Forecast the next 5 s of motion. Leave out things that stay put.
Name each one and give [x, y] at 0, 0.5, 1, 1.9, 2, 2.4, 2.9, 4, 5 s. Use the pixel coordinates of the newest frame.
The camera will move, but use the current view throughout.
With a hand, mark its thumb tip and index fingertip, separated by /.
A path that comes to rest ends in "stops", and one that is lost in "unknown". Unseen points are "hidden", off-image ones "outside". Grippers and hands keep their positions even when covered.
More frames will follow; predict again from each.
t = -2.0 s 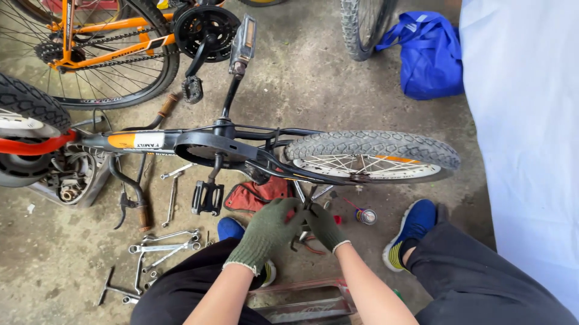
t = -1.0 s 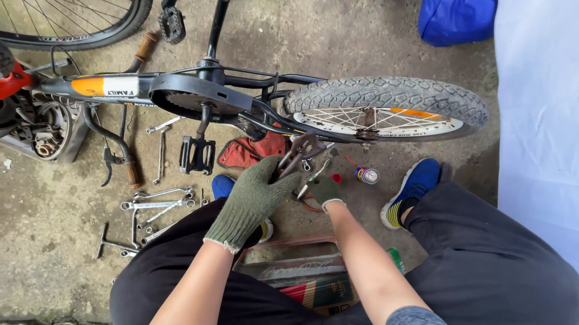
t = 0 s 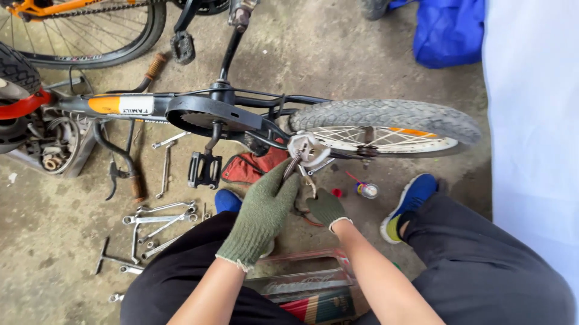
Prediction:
metal bicycle kickstand: [291, 170] [296, 183] [323, 226] [320, 200] [328, 205] [345, 205] [353, 209] [361, 201] [330, 201]
white and green toothbrush: [312, 187] hidden hidden hidden outside outside hidden outside hidden
left hand: [299, 181]/[294, 163] [290, 177]/[301, 162] [314, 188]/[322, 246] [314, 167]/[322, 208] [321, 171]/[327, 220] [340, 180]/[340, 229] [348, 190]/[346, 232] [352, 202]/[362, 192] [326, 166]/[329, 215]
right hand: [308, 201]/[316, 199] [403, 192]/[403, 162] [379, 217]/[381, 181] [379, 199]/[383, 174] [398, 193]/[403, 166] [413, 184]/[413, 168] [408, 205]/[402, 187] [409, 192]/[407, 173] [388, 199]/[399, 174]

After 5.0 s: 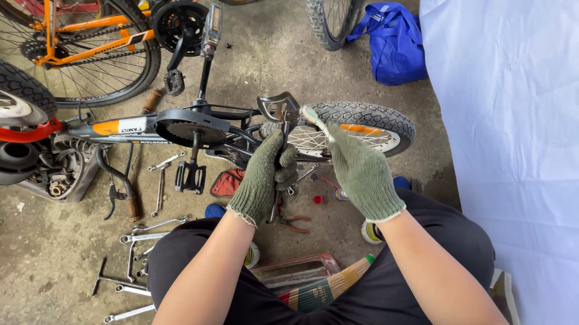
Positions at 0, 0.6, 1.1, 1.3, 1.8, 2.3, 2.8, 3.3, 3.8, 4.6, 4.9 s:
metal bicycle kickstand: [283, 144] [288, 150] [290, 152] [287, 151] [294, 153] [298, 151] [298, 148] [299, 152] [303, 139] [292, 132] [289, 140]
white and green toothbrush: [326, 130] [310, 136] [314, 142] [307, 152] [319, 139] [312, 148] [324, 134] [318, 146] [327, 124] [327, 110] [324, 143]
left hand: [278, 119]/[283, 154] [281, 122]/[297, 142] [270, 121]/[302, 146] [264, 125]/[296, 144] [276, 127]/[299, 135] [301, 147]/[304, 134] [306, 151]/[300, 124] [296, 156]/[299, 130] [301, 145]/[304, 123] [287, 126]/[298, 118] [283, 129]/[291, 124]
right hand: [330, 148]/[333, 126] [322, 157]/[319, 131] [325, 159]/[319, 141] [322, 167]/[316, 152] [327, 159]/[323, 144] [328, 164]/[321, 144] [335, 148]/[332, 134] [327, 160]/[326, 145] [335, 139]/[332, 127] [330, 127]/[331, 111] [338, 153]/[337, 132]

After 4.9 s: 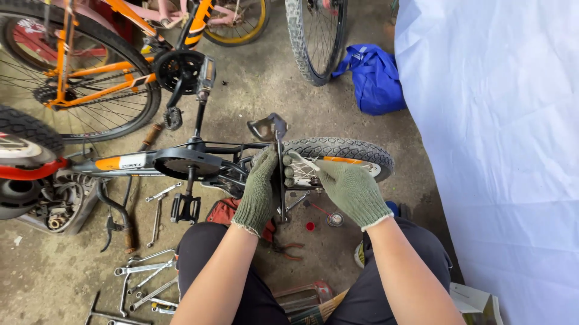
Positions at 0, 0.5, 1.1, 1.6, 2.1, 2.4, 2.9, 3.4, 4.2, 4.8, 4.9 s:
metal bicycle kickstand: [280, 162] [289, 189] [282, 190] [289, 190] [271, 174] [277, 179] [295, 176] [289, 173] [289, 164] [287, 166] [289, 161]
white and green toothbrush: [310, 164] [311, 180] [309, 194] [304, 194] [306, 192] [310, 192] [339, 172] [320, 179] [324, 171] [317, 173] [342, 161]
left hand: [274, 152]/[281, 147] [293, 184]/[294, 181] [280, 182]/[279, 177] [285, 181]/[285, 177] [273, 174]/[268, 165] [270, 178]/[271, 165] [264, 175]/[262, 159] [269, 173]/[268, 164] [260, 170]/[261, 165] stops
right hand: [324, 172]/[322, 153] [320, 199]/[318, 185] [320, 205]/[318, 194] [313, 207]/[310, 196] [313, 205]/[313, 193] [310, 201]/[317, 184] [343, 183]/[344, 175] [328, 190]/[327, 170] [325, 188]/[326, 175] [324, 186]/[322, 177] [341, 179]/[341, 173]

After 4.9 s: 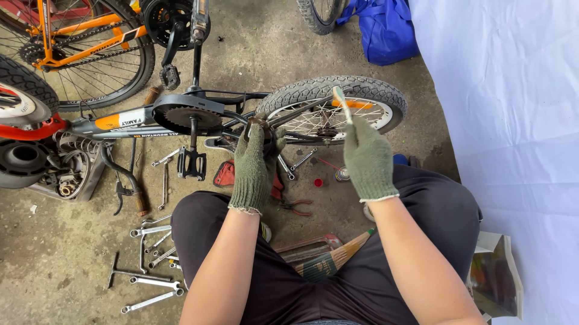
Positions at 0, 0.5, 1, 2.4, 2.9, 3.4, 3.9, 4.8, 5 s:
metal bicycle kickstand: [291, 115] [294, 114] [291, 115] [292, 111] [292, 109] [291, 106] [294, 110] [284, 141] [293, 136]
white and green toothbrush: [346, 110] [333, 115] [317, 125] [344, 107] [351, 104] [377, 99] [371, 98] [301, 136] [318, 131]
left hand: [257, 123]/[258, 119] [259, 125]/[259, 120] [256, 127]/[257, 123] [251, 126]/[252, 121] [249, 128]/[250, 122] [244, 126]/[246, 122] [250, 128]/[251, 123] [285, 135]/[278, 125] [284, 134]/[278, 125]
right hand: [345, 129]/[345, 123] [331, 138]/[330, 130] [323, 140]/[320, 133] [346, 127]/[346, 119] [350, 123]/[350, 116] [371, 118]/[376, 112] [365, 119]/[366, 114] [312, 149]/[310, 138] [328, 145]/[327, 136]

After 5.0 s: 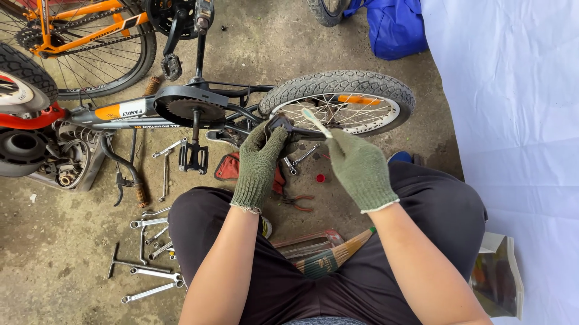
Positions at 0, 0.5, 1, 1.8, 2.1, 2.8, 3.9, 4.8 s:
metal bicycle kickstand: [297, 132] [298, 130] [303, 139] [298, 148] [289, 154] [290, 152] [286, 137] [280, 144]
white and green toothbrush: [323, 128] [329, 122] [315, 129] [314, 131] [310, 136] [322, 126] [303, 155] [331, 125]
left hand: [288, 130]/[282, 120] [283, 129]/[276, 119] [293, 133]/[286, 125] [274, 122]/[268, 117] [268, 121]/[263, 116] [263, 121]/[264, 115] [257, 148]/[261, 133] [247, 140]/[250, 128]
right hand: [332, 142]/[332, 134] [335, 137]/[335, 128] [324, 143]/[323, 129] [330, 143]/[324, 129] [323, 148]/[321, 134] [325, 144]/[325, 133] [315, 170]/[313, 158] [337, 142]/[339, 133]

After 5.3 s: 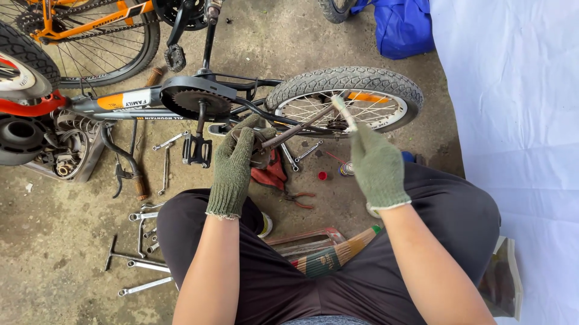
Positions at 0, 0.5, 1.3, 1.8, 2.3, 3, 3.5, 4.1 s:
metal bicycle kickstand: [289, 133] [294, 132] [301, 123] [299, 118] [292, 109] [285, 102] [301, 104] [306, 113]
white and green toothbrush: [349, 118] [362, 112] [303, 150] [296, 151] [300, 149] [319, 133] [334, 123] [317, 134]
left hand: [255, 125]/[260, 118] [263, 127]/[269, 120] [258, 125]/[264, 118] [254, 126]/[260, 119] [251, 124]/[258, 119] [258, 124]/[256, 114] [266, 127]/[268, 120] [265, 131]/[270, 123]
right hand: [351, 135]/[356, 127] [364, 127]/[369, 119] [315, 157]/[316, 147] [310, 161]/[306, 148] [309, 163]/[310, 154] [328, 146]/[328, 135] [339, 137]/[339, 128] [326, 145]/[327, 134]

